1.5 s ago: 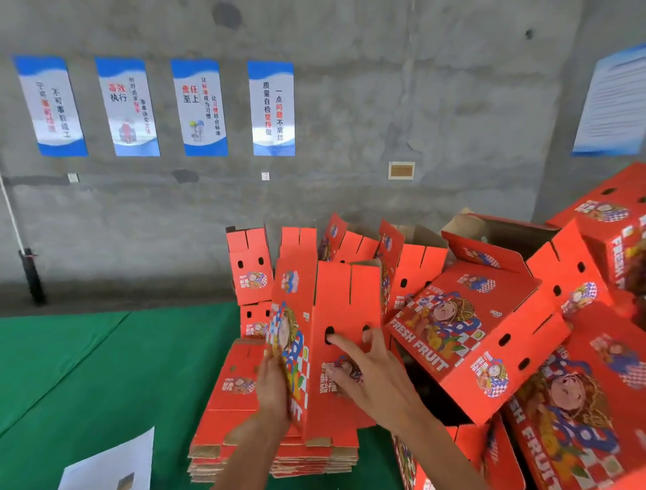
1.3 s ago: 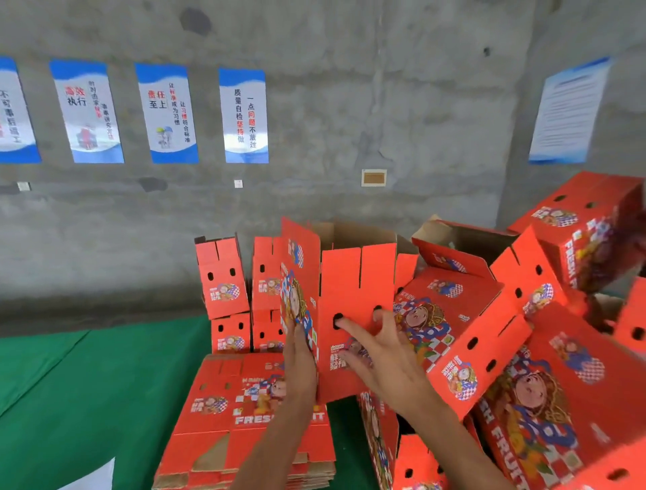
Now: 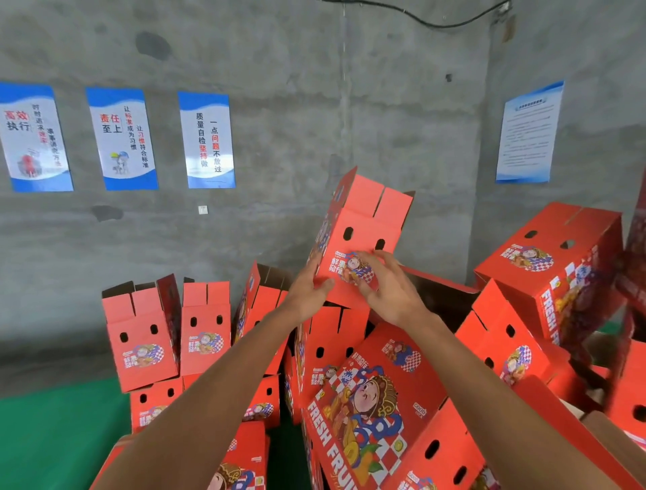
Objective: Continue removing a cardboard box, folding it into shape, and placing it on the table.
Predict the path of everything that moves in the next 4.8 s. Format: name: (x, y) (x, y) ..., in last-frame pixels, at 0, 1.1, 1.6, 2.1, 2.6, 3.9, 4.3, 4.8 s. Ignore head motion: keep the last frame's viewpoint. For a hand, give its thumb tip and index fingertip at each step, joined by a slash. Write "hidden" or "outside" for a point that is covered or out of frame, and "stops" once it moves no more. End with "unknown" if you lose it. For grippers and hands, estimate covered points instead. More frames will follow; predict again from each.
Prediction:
red cardboard fruit box: (358, 237) (240, 393) stops
red cardboard fruit box: (234, 460) outside outside outside outside outside outside outside
left hand: (332, 280)/(322, 252) outside outside outside outside/(133, 477) outside outside outside
right hand: (361, 280)/(358, 252) outside outside outside outside/(242, 466) outside outside outside

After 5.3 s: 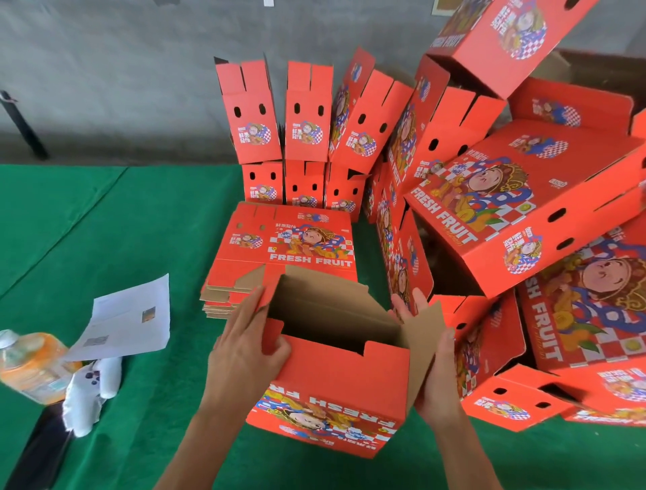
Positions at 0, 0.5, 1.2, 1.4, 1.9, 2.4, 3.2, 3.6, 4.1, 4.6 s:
red cardboard fruit box: (331, 366) (322, 367) (317, 376) (318, 381) (321, 375) (298, 366) (319, 236) (359, 172) (469, 106) outside
left hand: (284, 336)/(275, 300) (297, 334)/(305, 284) (273, 312)/(302, 307) (309, 334)/(313, 307) (311, 306)/(300, 285) (274, 301)/(256, 302) (257, 250)/(261, 222) (352, 231)/(329, 185) (468, 181)/(434, 113) outside
right hand: (431, 322)/(411, 296) (384, 326)/(387, 301) (376, 321)/(361, 321) (356, 346)/(364, 318) (412, 309)/(389, 328) (377, 343)/(365, 382) (325, 267)/(344, 228) (369, 235)/(365, 195) (484, 193)/(487, 146) unknown

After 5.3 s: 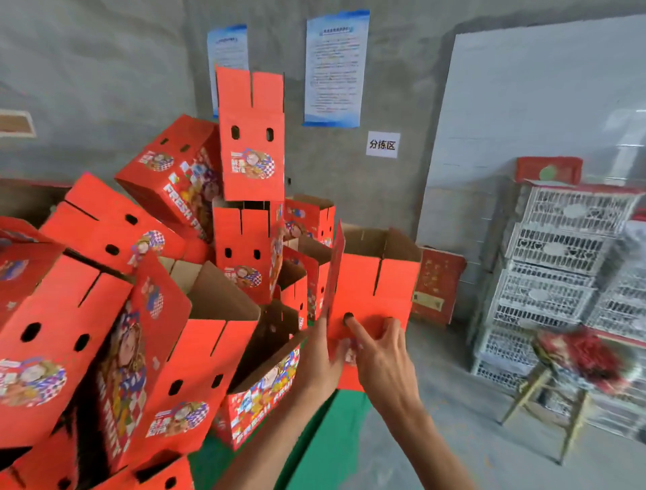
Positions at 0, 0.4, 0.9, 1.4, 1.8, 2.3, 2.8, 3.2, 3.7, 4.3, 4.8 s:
red cardboard fruit box: (368, 303) (345, 349) (326, 323) (327, 343) (327, 343) (327, 343) hidden hidden hidden hidden hidden
left hand: (344, 339)/(333, 305) (333, 359)/(322, 330) (325, 340)/(322, 319) (303, 368)/(304, 361) (176, 467)/(190, 448) outside outside outside unknown
right hand: (356, 346)/(348, 314) (357, 378)/(336, 348) (321, 367)/(313, 337) (307, 378)/(304, 375) (169, 455)/(175, 445) outside outside outside outside outside unknown

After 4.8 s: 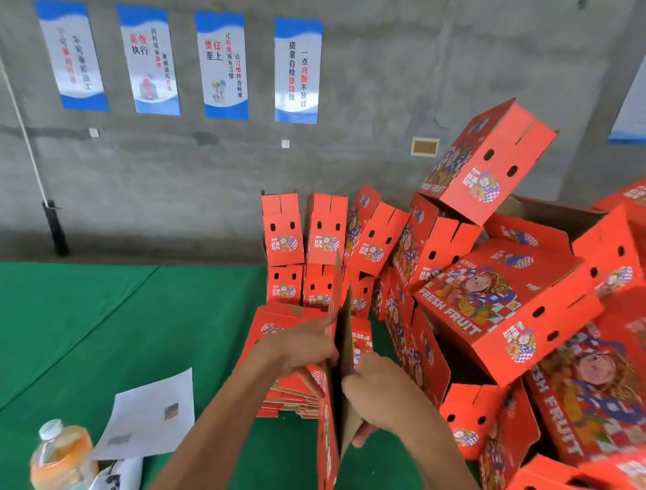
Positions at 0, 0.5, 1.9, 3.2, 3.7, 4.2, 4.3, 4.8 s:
red cardboard fruit box: (338, 379) (313, 395) (291, 473) (278, 474) outside outside outside outside
left hand: (333, 370)/(350, 317) (284, 369)/(320, 348) (228, 427)/(234, 375) (228, 388)/(209, 406) (262, 405)/(254, 404) (277, 419)/(255, 390) (267, 406)/(253, 393) (268, 400)/(238, 407)
right hand: (351, 383)/(353, 397) (322, 411)/(335, 405) (304, 424)/(320, 388) (333, 417)/(324, 396) (331, 422)/(340, 399) (341, 415)/(341, 408) (355, 416)/(339, 445) (346, 463)/outside

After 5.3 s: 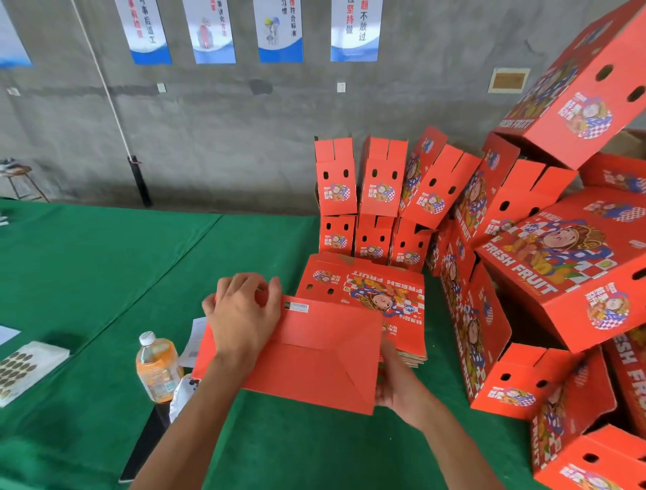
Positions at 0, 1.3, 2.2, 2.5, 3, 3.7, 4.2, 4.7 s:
red cardboard fruit box: (298, 354) (264, 254) (254, 245) stops
red cardboard fruit box: (365, 298) (365, 298) (348, 290) (356, 294) (368, 288) (369, 316) (393, 288) (376, 320)
left hand: (272, 283)/(267, 297) (261, 272)/(257, 270) (267, 273)/(267, 279) (297, 294)/(300, 301) (310, 277)/(314, 272) (338, 294)/(333, 313) (345, 325)/(341, 270) (340, 283)/(329, 254)
right hand: (375, 329)/(359, 343) (278, 306)/(270, 272) (303, 282)/(307, 270) (392, 314)/(423, 319) (431, 305)/(438, 318) (415, 328)/(416, 340) (472, 292)/(445, 298) (471, 307)/(441, 304)

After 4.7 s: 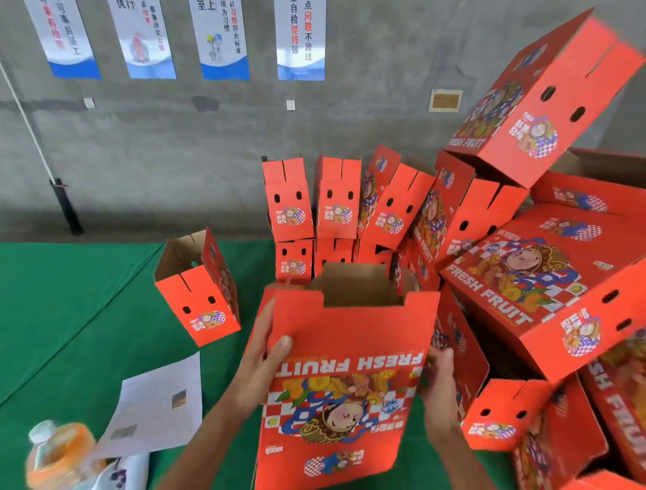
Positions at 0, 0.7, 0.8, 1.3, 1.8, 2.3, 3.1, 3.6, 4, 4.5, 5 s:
red cardboard fruit box: (343, 379) (336, 398) (336, 396) (336, 393) (328, 397) (323, 394) (325, 405) (325, 410) (321, 416) (275, 352) (233, 293)
left hand: (295, 341)/(281, 300) (290, 356)/(266, 320) (295, 358)/(274, 327) (285, 360)/(268, 327) (289, 365)/(294, 315) (282, 360)/(282, 300) (301, 339)/(288, 326) (299, 346)/(275, 332) (289, 358)/(267, 351) (201, 303)/(195, 324) (176, 324)/(181, 322)
right hand: (448, 347)/(413, 341) (386, 334)/(387, 310) (386, 336)/(381, 308) (386, 337)/(392, 304) (389, 357)/(366, 322) (361, 355)/(369, 310) (358, 327)/(376, 320) (390, 372)/(396, 414) (392, 401)/(396, 429) (351, 297)/(350, 342) (229, 303)/(236, 279)

